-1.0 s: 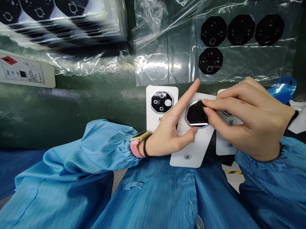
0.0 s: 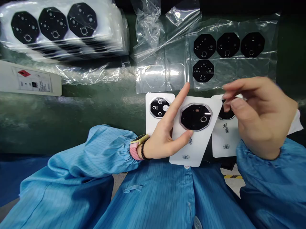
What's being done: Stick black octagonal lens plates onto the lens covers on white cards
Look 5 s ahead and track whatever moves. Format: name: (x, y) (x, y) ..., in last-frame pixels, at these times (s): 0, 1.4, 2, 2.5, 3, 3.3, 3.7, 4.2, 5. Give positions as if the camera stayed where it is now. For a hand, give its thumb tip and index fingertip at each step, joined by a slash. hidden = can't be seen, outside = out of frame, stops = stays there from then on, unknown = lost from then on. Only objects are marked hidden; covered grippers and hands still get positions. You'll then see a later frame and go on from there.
white card with octagonal lens cover: (193, 131) (191, 134) (192, 140) (191, 143) (199, 141) (198, 142) (198, 142) (198, 142) (200, 140)
small white wiping cloth: (295, 124) (295, 124) (295, 124) (295, 124) (301, 125) (212, 120) (212, 122) (205, 131) (277, 126)
left hand: (194, 131)/(204, 79) (190, 115)/(199, 117) (194, 114)/(193, 120) (192, 113)/(190, 120) (205, 134)/(188, 82) (197, 135)/(202, 93) (195, 136)/(201, 94) (204, 146)/(205, 95) (207, 137)/(188, 84)
right hand: (225, 97)/(215, 93) (200, 113)/(203, 115) (201, 114)/(199, 118) outside (292, 112)/(289, 110) (218, 126)/(208, 125) (211, 131)/(201, 128) (206, 138)/(193, 132) (278, 130)/(285, 117)

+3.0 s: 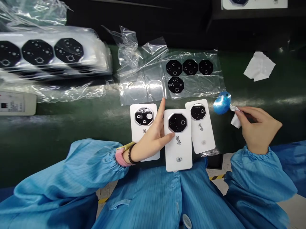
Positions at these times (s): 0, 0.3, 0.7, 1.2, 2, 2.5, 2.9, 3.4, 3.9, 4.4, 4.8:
small white wiping cloth: (236, 117) (183, 119) (187, 121) (183, 128) (227, 119) (234, 121) stops
left hand: (180, 132)/(163, 94) (175, 135)/(174, 102) (174, 136)/(173, 103) (180, 141)/(176, 103) (179, 133)/(164, 96) (179, 134)/(169, 100) (171, 125)/(180, 111) (169, 124)/(171, 99) (158, 166)/(171, 158) (166, 170)/(175, 161) unknown
right hand: (234, 110)/(233, 109) (188, 125)/(180, 125) (185, 130)/(177, 128) (182, 135)/(169, 131) (228, 123)/(223, 113) (183, 116)/(177, 118) (178, 118)/(175, 123) (180, 111)/(177, 113) (177, 90)/(176, 82) (170, 92)/(170, 77) (170, 92)/(171, 77)

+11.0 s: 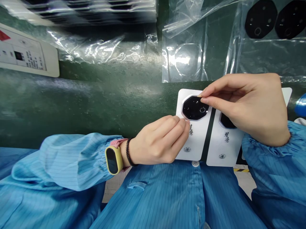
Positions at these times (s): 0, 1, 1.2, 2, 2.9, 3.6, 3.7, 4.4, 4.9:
white card with octagonal lens cover: (192, 125) (192, 125) (192, 125) (192, 125) (192, 125) (192, 125) (192, 125) (192, 125) (197, 120)
left hand: (182, 128)/(189, 125) (185, 127)/(190, 122) (185, 126)/(190, 122) (186, 132)/(189, 123) (188, 133)/(188, 123) (183, 132)/(189, 126) (184, 133)/(188, 126) (184, 132)/(188, 127) (181, 127)/(191, 128)
right hand: (201, 96)/(200, 100) (207, 96)/(200, 106) (211, 95)/(199, 107) (211, 100)/(198, 106) (204, 105)/(186, 104) (197, 104)/(171, 94) (197, 105)/(174, 95) (218, 98)/(206, 77) (216, 95)/(208, 86)

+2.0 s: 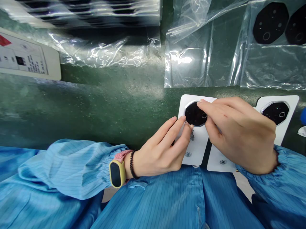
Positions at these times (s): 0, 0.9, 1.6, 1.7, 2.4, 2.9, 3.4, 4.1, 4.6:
left hand: (188, 138)/(191, 129) (190, 139)/(190, 130) (185, 139)/(191, 132) (186, 140)/(190, 132) (186, 138)/(190, 133) (183, 134)/(193, 134) unknown
right hand: (214, 108)/(201, 113) (207, 113)/(188, 111) (200, 112)/(174, 102) (200, 113)/(177, 103) (221, 106)/(210, 85) (220, 104)/(212, 95) unknown

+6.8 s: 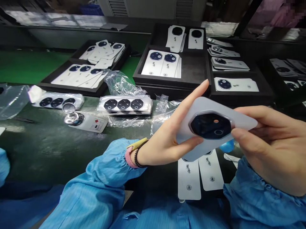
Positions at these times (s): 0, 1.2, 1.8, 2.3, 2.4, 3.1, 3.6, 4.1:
white card with octagonal lens cover: (208, 130) (217, 128) (216, 131) (206, 134) (205, 133) (201, 137) (203, 143) (204, 142)
black octagonal lens plate: (211, 126) (213, 130) (213, 133) (207, 136) (207, 135) (203, 133) (204, 129) (205, 125)
left hand: (208, 137)/(218, 80) (211, 140)/(229, 84) (209, 142)/(241, 92) (204, 134)/(223, 135) (204, 133)/(220, 135) (201, 123)/(205, 124) (207, 114)/(200, 121) (202, 110)/(204, 115)
right hand: (222, 128)/(226, 111) (225, 131)/(227, 124) (227, 130)/(225, 124) (224, 148)/(209, 132) (223, 149)/(212, 130) (214, 129)/(211, 120) (227, 126)/(225, 108) (228, 117)/(222, 98)

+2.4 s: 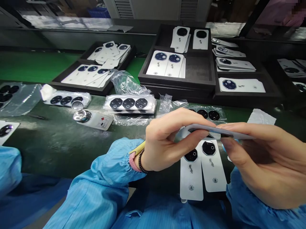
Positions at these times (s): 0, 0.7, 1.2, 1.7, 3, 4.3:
white card with octagonal lens cover: (210, 132) (207, 135) (208, 141) (209, 140) (201, 133) (193, 168)
black octagonal lens plate: (213, 134) (209, 131) (210, 127) (211, 123) (204, 122) (194, 151)
left hand: (210, 131)/(227, 133) (206, 121)/(211, 122) (213, 112)/(206, 119) (208, 108)/(210, 113) (203, 110)/(207, 112) (196, 139)/(190, 147)
right hand: (228, 149)/(218, 128) (219, 128)/(217, 118) (233, 125)/(232, 106) (235, 116)/(229, 97) (212, 127)/(207, 121) (220, 179)/(217, 162)

